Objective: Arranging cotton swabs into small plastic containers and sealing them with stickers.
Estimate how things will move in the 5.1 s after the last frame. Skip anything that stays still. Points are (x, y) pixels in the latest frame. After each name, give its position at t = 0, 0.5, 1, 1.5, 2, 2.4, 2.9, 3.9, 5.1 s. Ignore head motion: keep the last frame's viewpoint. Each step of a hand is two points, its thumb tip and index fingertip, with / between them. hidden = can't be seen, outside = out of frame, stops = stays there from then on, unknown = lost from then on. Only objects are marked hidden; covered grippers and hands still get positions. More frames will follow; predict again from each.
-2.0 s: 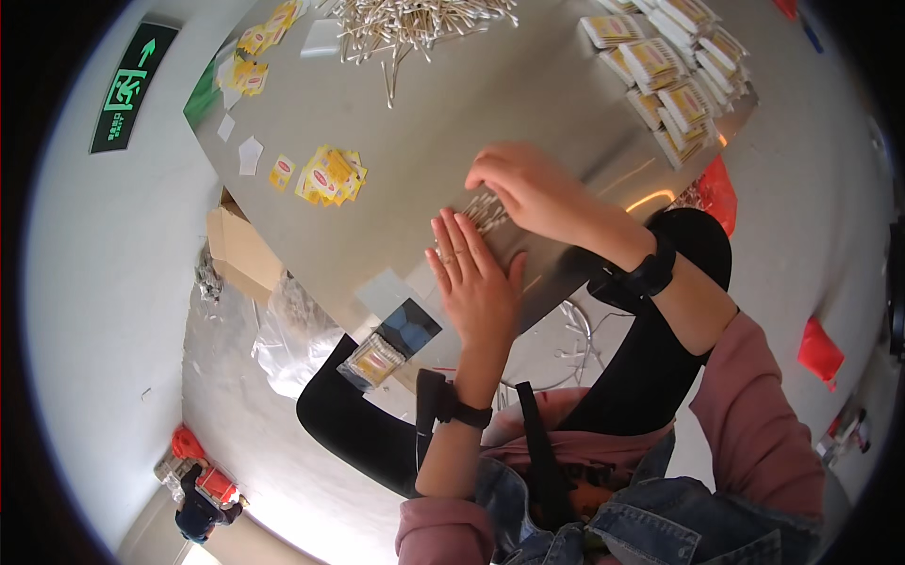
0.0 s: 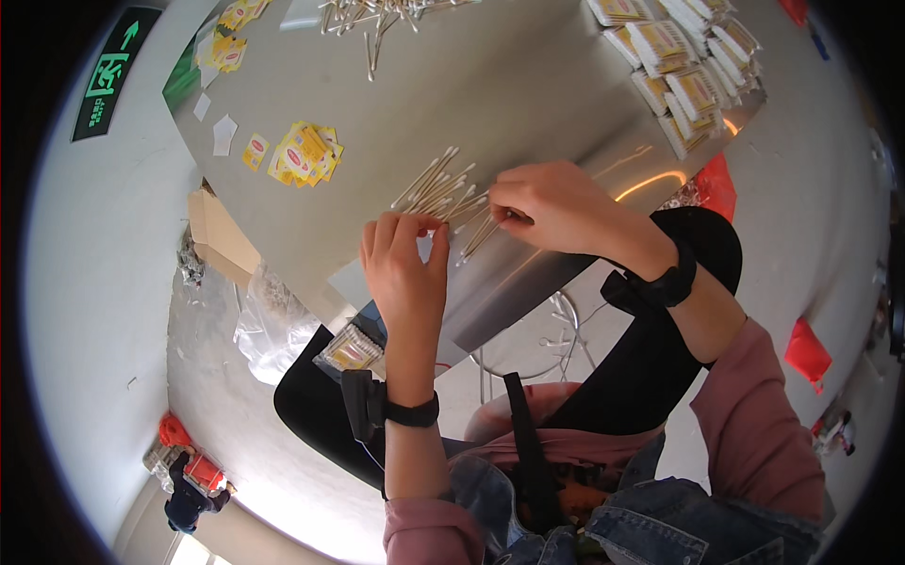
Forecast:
row of wooden cotton swabs: (444, 202) (440, 205) (447, 204) (447, 204) (455, 204) (455, 204) (453, 206) (455, 203) (431, 180)
left hand: (440, 231)/(431, 229) (469, 294)/(465, 294) (375, 248)/(349, 227) (390, 245)/(376, 212) (437, 216)/(427, 217) (485, 271)/(473, 272) (451, 263)/(441, 255) (419, 269)/(373, 233) (514, 235)/(448, 197)
right hand: (509, 219)/(512, 213) (509, 213)/(508, 205) (497, 163)/(487, 136) (484, 180)/(465, 146) (507, 130)/(500, 107) (507, 131)/(501, 113) (500, 142)/(493, 122) (513, 161)/(485, 144) (476, 204)/(486, 204)

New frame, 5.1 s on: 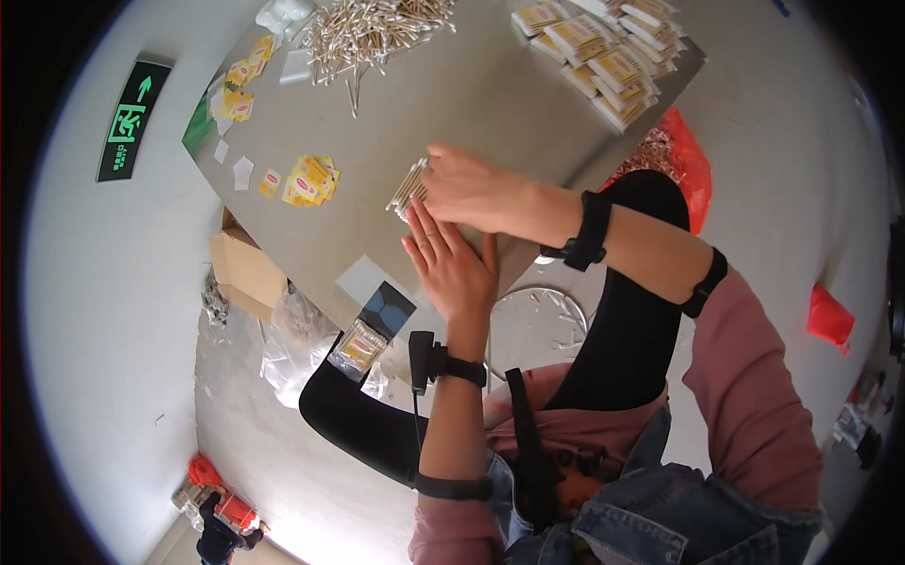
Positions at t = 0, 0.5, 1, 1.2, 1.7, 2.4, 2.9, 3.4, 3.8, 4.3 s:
row of wooden cotton swabs: (412, 191) (422, 193) (432, 195) stops
right hand: (451, 205)/(459, 203) (729, 162)/(736, 161) (507, 186)/(496, 188) (495, 193)/(489, 202) (493, 194)/(489, 204) (485, 181)/(473, 192) (474, 176)/(472, 189) (477, 177)/(462, 186) (474, 180)/(456, 184) (466, 183)/(443, 181)

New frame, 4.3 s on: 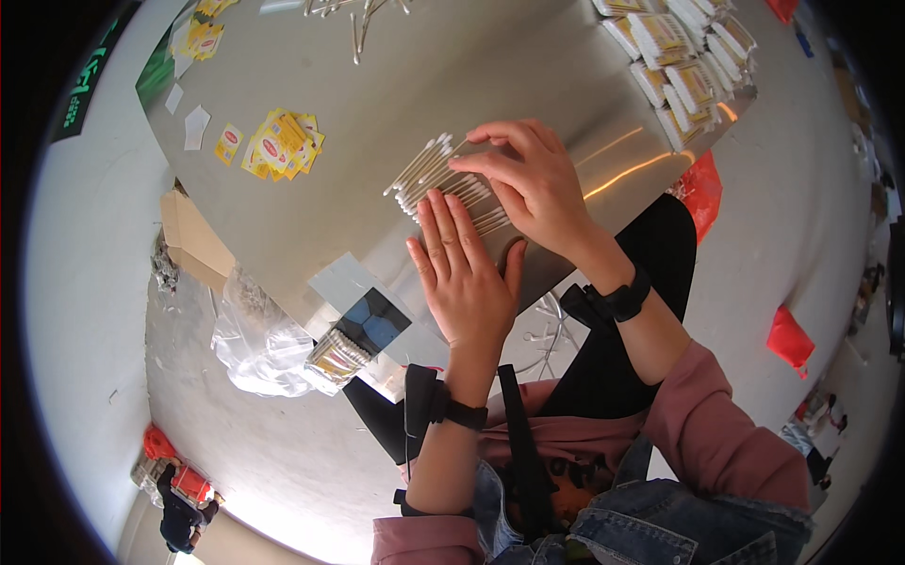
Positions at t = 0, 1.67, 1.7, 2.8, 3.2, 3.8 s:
row of wooden cotton swabs: (448, 182) (469, 227) (475, 225) (486, 227) stops
right hand: (493, 172)/(467, 167) (521, 177)/(492, 139) (519, 175)/(496, 139) (693, 192)/(696, 182) (702, 170)/(705, 151) (531, 187)/(523, 187)

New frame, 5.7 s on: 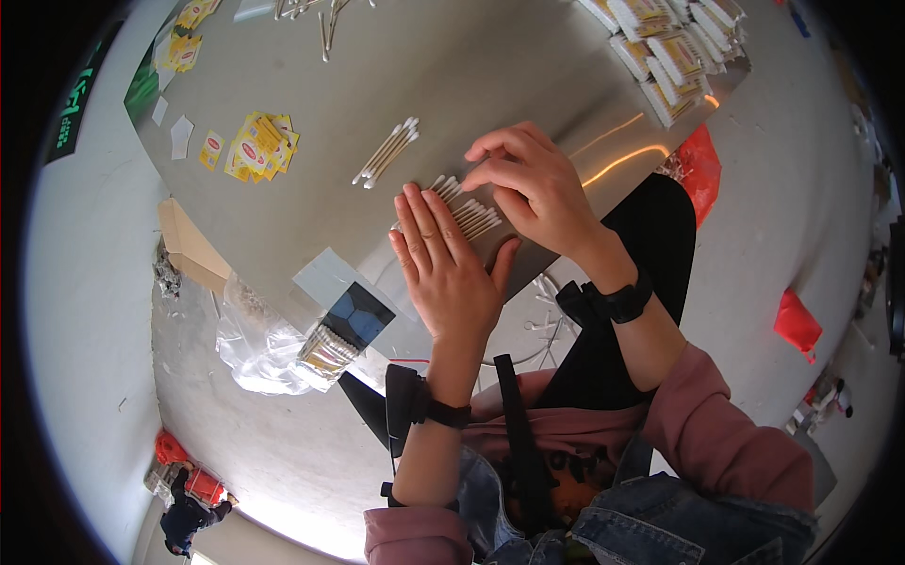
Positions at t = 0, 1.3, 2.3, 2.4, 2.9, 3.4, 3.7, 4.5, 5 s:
row of wooden cotton swabs: (461, 210) (426, 247) (359, 310) (354, 312) (346, 317) (343, 328) (343, 328) (326, 346) hidden
clear swab packet with yellow label: (325, 355) (325, 355) (325, 355) (325, 355) (325, 355) (353, 317) (357, 316) (354, 326) (349, 331)
right hand: (496, 184)/(484, 188) (443, 195)/(414, 153) (365, 251)/(335, 207) (359, 258)/(331, 212) (359, 253)/(326, 219) (343, 274)/(310, 246) (347, 273)/(312, 248) (332, 294)/(297, 268) (295, 340)/(277, 302)

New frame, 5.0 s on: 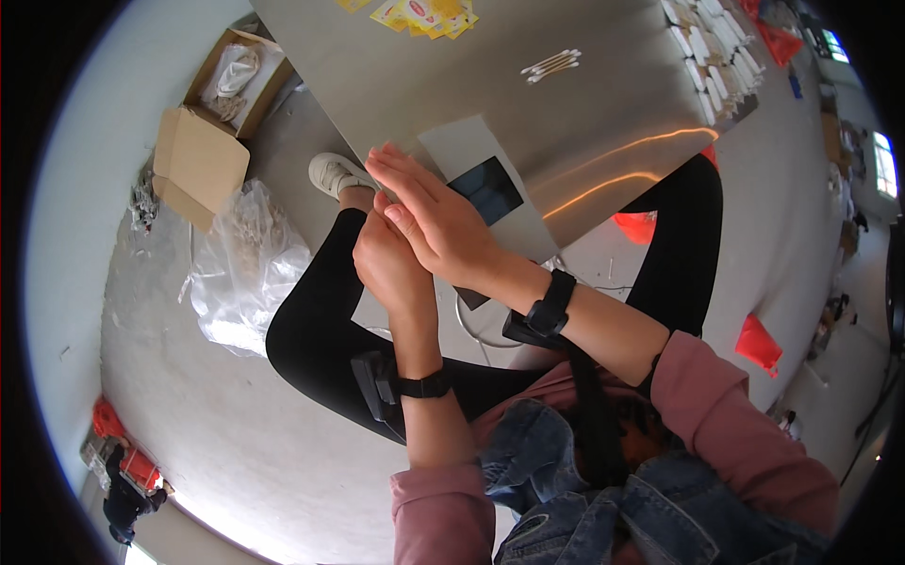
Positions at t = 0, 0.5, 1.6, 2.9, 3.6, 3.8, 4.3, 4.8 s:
clear swab packet with yellow label: (428, 234) (426, 235) hidden (411, 244) stops
small bunch of cotton swabs: (552, 65) (552, 65) (561, 90) hidden hidden hidden hidden hidden
left hand: (395, 191)/(403, 215) (447, 258)/(416, 206) (499, 102)/(483, 65) (554, 88)/(549, 79) (511, 115)/(503, 116) (517, 120)/(509, 120) (550, 121)/(549, 108) (542, 122)/(544, 96)
right hand: (385, 214)/(376, 164) (479, 173)/(437, 139) (580, 84)/(573, 80) (578, 76)/(563, 68) unknown

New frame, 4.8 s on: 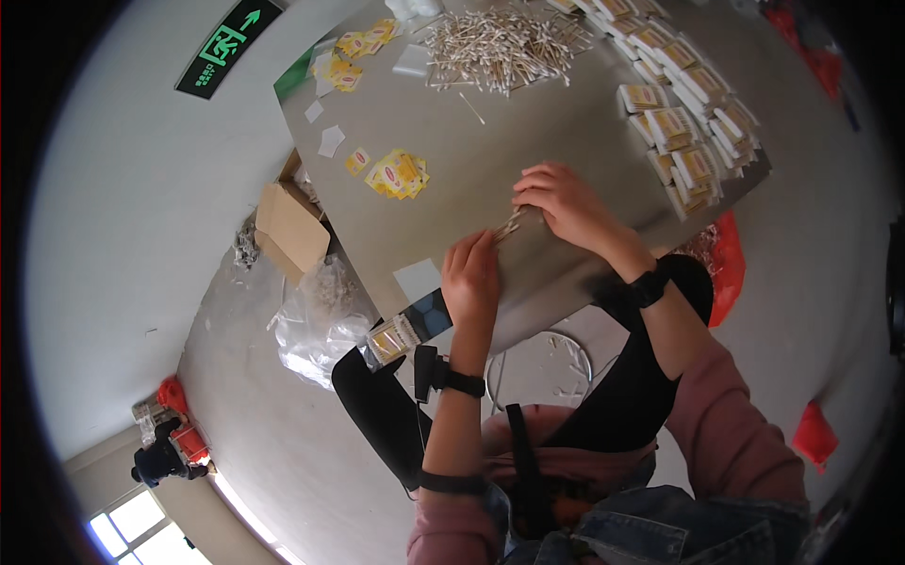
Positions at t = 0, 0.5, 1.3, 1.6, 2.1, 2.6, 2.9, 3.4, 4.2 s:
loose bundle of cotton swabs: (511, 223) (506, 242) (514, 233) (503, 226) (502, 228) (491, 238) (496, 236) stops
left hand: (494, 251)/(490, 230) (504, 266)/(502, 250) (559, 263)/(499, 222) (545, 251)/(484, 211) (544, 250)/(483, 209) (466, 233)/(460, 219) (469, 231)/(463, 230) (467, 227)/(461, 224) (484, 222)/(481, 216)
right hand: (541, 202)/(520, 201) (519, 219)/(511, 222) (540, 204)/(528, 189) (530, 208)/(519, 190) (570, 273)/(575, 244) (530, 213)/(531, 207) (522, 219)/(521, 207) stops

